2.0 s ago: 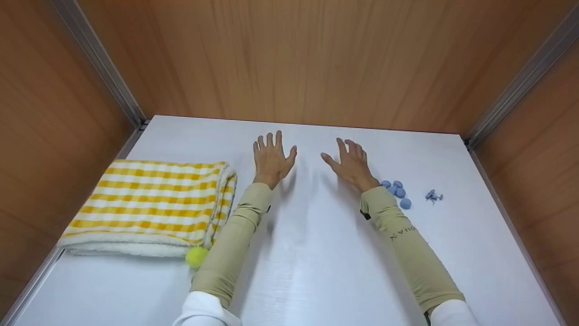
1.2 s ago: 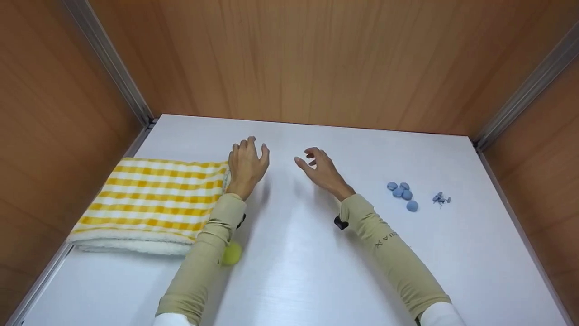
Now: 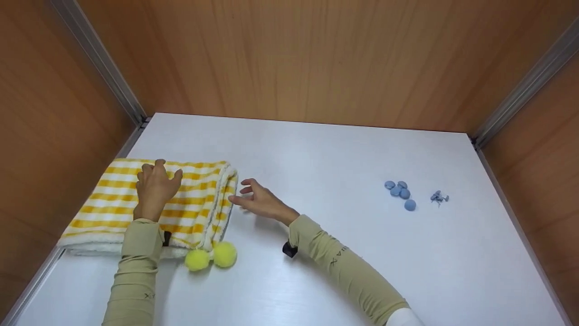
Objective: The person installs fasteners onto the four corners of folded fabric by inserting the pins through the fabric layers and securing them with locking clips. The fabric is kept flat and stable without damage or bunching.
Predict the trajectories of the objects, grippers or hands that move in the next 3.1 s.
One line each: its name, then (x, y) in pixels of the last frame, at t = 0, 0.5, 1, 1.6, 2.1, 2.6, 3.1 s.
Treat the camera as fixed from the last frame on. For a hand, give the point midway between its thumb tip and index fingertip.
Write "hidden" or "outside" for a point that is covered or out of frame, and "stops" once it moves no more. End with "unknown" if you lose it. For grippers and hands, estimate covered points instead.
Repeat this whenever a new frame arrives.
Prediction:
yellow checked fabric with pompoms: (152, 206) (152, 206) (150, 205) (172, 208) (193, 211) (226, 216) (246, 221)
left hand: (168, 166) (170, 171) (178, 173) (196, 178) (188, 185) (178, 190) (188, 203)
right hand: (232, 191) (218, 198) (217, 198) (235, 200) (252, 202) (280, 205) (304, 209)

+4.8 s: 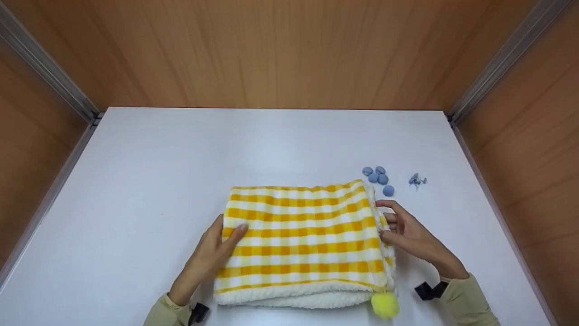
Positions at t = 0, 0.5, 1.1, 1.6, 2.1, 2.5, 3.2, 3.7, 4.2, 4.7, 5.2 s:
yellow checked fabric with pompoms: (304, 243) (304, 241) (298, 235) stops
left hand: (240, 218) (239, 223) (232, 214) (229, 218) (309, 240) (353, 265) (351, 254) (332, 224) (324, 224) stops
right hand: (372, 218) (368, 223) (363, 222) (365, 223) (371, 227) (361, 254) (360, 245) (367, 219) (404, 186) (413, 187) (411, 190)

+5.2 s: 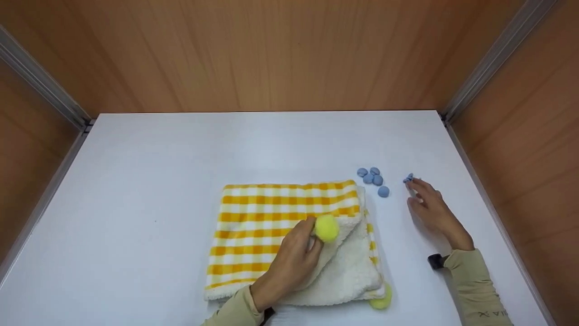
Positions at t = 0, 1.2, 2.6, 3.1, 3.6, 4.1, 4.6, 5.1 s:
blue-headed pin: hidden (409, 194) (357, 240) (342, 255) hidden hidden hidden hidden
left hand: (319, 230) (318, 230) (324, 229) (327, 233) (328, 238) (330, 240) (335, 245) (335, 246)
right hand: (405, 191) (405, 197) (357, 244) (343, 261) (338, 243) (336, 246) (337, 247) (342, 246)

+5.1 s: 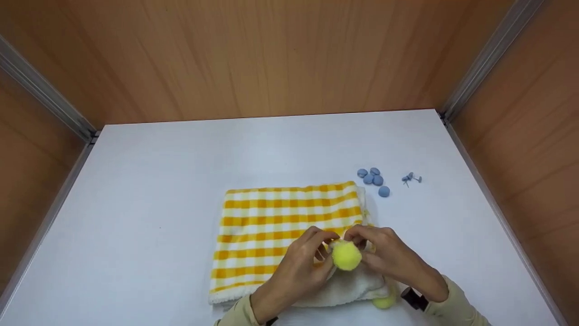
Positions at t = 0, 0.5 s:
left hand: (335, 246) (331, 214)

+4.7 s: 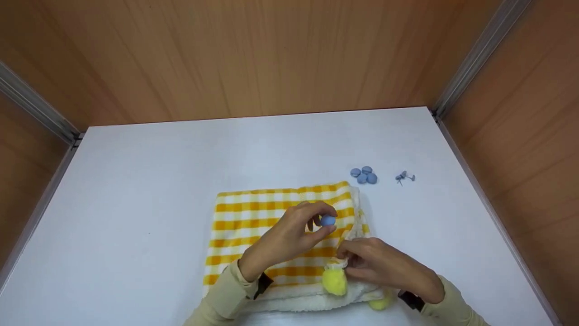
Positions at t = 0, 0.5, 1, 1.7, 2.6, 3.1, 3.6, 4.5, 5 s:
round blue locking clip: (328, 220) (322, 230) (325, 240) (329, 248) hidden hidden hidden hidden hidden
left hand: (333, 224) (327, 234) (327, 244) (332, 253) (334, 250) (307, 233) (277, 208) (264, 199) (280, 263)
right hand: (336, 268) (337, 270) (339, 267) (339, 265) (336, 248) (333, 234) (334, 227) (317, 226) (316, 222)

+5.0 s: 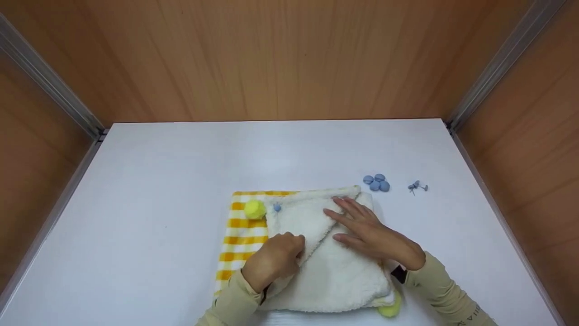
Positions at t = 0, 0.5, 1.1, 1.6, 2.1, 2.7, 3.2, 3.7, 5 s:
blue-headed pin: hidden hidden hidden hidden hidden hidden hidden (410, 192) (382, 203)
left hand: (291, 262) (297, 262) (328, 275) (358, 289) (355, 271) (347, 262) (351, 248) (344, 253) (334, 233)
right hand: (329, 225) (339, 218) (339, 218) (345, 221) (354, 217) (394, 188) (407, 188) (405, 193) (379, 209)

